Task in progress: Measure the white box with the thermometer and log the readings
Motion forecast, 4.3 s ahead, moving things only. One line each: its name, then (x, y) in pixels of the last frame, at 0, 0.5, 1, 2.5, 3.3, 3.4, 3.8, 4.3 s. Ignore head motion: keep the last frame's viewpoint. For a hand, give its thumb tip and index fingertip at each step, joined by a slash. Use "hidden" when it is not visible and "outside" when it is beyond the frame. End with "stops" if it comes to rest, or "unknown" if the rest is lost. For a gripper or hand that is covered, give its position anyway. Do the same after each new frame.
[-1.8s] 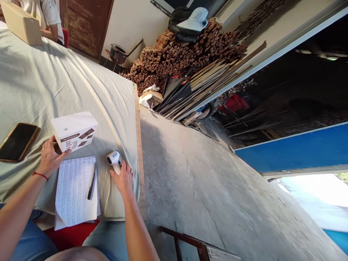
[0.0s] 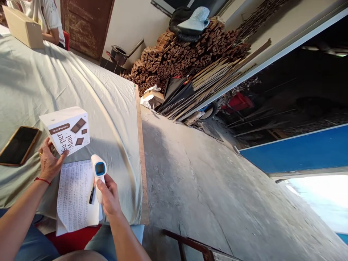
white Super Meal box: (66, 130) (73, 134) stops
white and blue infrared thermometer: (99, 174) (116, 166) (117, 170) stops
black pen: (92, 194) (92, 194) (93, 192) (105, 172) stops
left hand: (67, 151)/(50, 137) (69, 152)/(58, 140) (76, 167)/(75, 164) (89, 178)/(92, 174) stops
right hand: (97, 180)/(93, 180) (114, 172)/(119, 165) (99, 174)/(94, 175) (97, 170)/(95, 171) stops

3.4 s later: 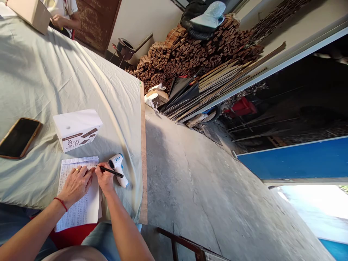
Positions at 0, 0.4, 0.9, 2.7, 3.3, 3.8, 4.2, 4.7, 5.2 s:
white Super Meal box: (78, 130) (78, 130) (78, 130) (74, 125) (72, 128) (73, 124) stops
white and blue infrared thermometer: (119, 168) (119, 168) (119, 168) (115, 160) (101, 140) (97, 127) (93, 127) (92, 138) (107, 152)
black pen: (110, 171) (109, 170) (109, 171) (103, 193) stops
left hand: (90, 175)/(93, 170) (89, 175)/(93, 170) (90, 175)/(93, 170) (68, 145)/(54, 130) (60, 141)/(60, 140) (64, 139)/(64, 140) (66, 141)/(65, 139) (67, 141)/(57, 127) (67, 141)/(55, 127)
right hand: (98, 166)/(97, 168) (98, 166)/(97, 168) (98, 166)/(97, 168) (112, 171)/(117, 161) (94, 143)/(93, 150) (89, 130)/(89, 137) (85, 131)/(85, 138) (85, 145)/(85, 151) (102, 162)/(106, 154)

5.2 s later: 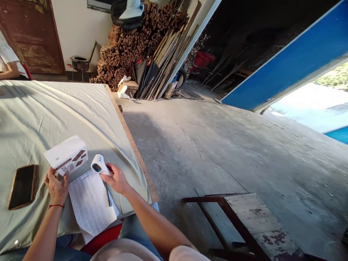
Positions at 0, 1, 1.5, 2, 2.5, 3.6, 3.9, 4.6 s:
white Super Meal box: (67, 156) (76, 158) stops
white and blue infrared thermometer: (101, 166) (122, 175) stops
black pen: (107, 194) (107, 194) (114, 180) (106, 184) stops
left hand: (67, 173)/(52, 166) (72, 188)/(67, 182) (94, 196)/(95, 189) stops
right hand: (100, 176)/(101, 168) (112, 187)/(105, 183) (107, 178)/(102, 180) (99, 184)/(100, 186) stops

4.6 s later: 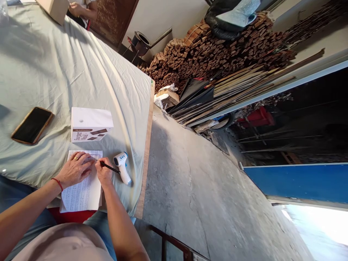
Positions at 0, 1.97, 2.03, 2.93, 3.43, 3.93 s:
white and blue infrared thermometer: (122, 166) (115, 158) (112, 155) (101, 153) (107, 160) (122, 158)
black pen: (109, 167) (91, 176) stops
left hand: (89, 168)/(93, 164) (76, 139)/(72, 131) (76, 139)/(73, 132) unknown
right hand: (98, 161)/(98, 163) (113, 161)/(111, 163) (110, 159)/(108, 161) (98, 154)/(97, 158) (105, 163)/(102, 165) (117, 162)/(119, 157)

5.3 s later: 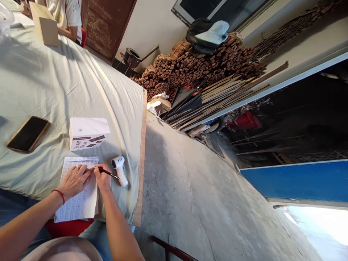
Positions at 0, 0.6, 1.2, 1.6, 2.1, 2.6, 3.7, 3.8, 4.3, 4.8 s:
white and blue infrared thermometer: (120, 170) (120, 170) (120, 170) (120, 170) (120, 170) (120, 170) (117, 164) (118, 164) (98, 163) (95, 159)
black pen: (107, 173) (105, 172) (105, 172) (105, 172) (106, 172) (108, 173) (90, 184) stops
left hand: (88, 174)/(92, 170) (88, 174)/(91, 172) (88, 174)/(92, 171) (88, 174)/(92, 171) (88, 175)/(93, 170) (88, 175)/(93, 170) (75, 150)/(68, 133) (76, 149)/(67, 133) (71, 146)/(69, 140) (72, 147)/(71, 141)
right hand: (97, 166)/(96, 168) (96, 166)/(95, 169) (97, 166)/(96, 169) (97, 166)/(97, 169) (97, 166)/(97, 169) (99, 166)/(98, 169) (114, 170)/(117, 163) (116, 171)/(122, 165) (95, 166)/(94, 168) (92, 161)/(91, 165)

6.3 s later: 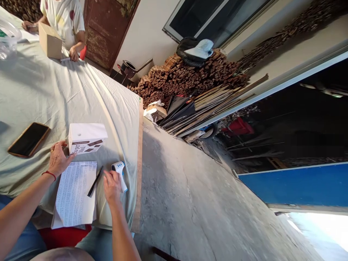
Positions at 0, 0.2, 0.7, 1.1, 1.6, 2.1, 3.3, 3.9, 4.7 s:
black pen: (95, 182) (95, 185) (116, 180) (101, 172) (97, 173) (98, 172) (99, 172) stops
left hand: (74, 153)/(66, 143) (73, 159)/(69, 155) (81, 180)/(87, 172) stops
right hand: (107, 177)/(104, 170) (103, 176)/(96, 171) (105, 176)/(103, 176) (96, 174)/(95, 175) stops

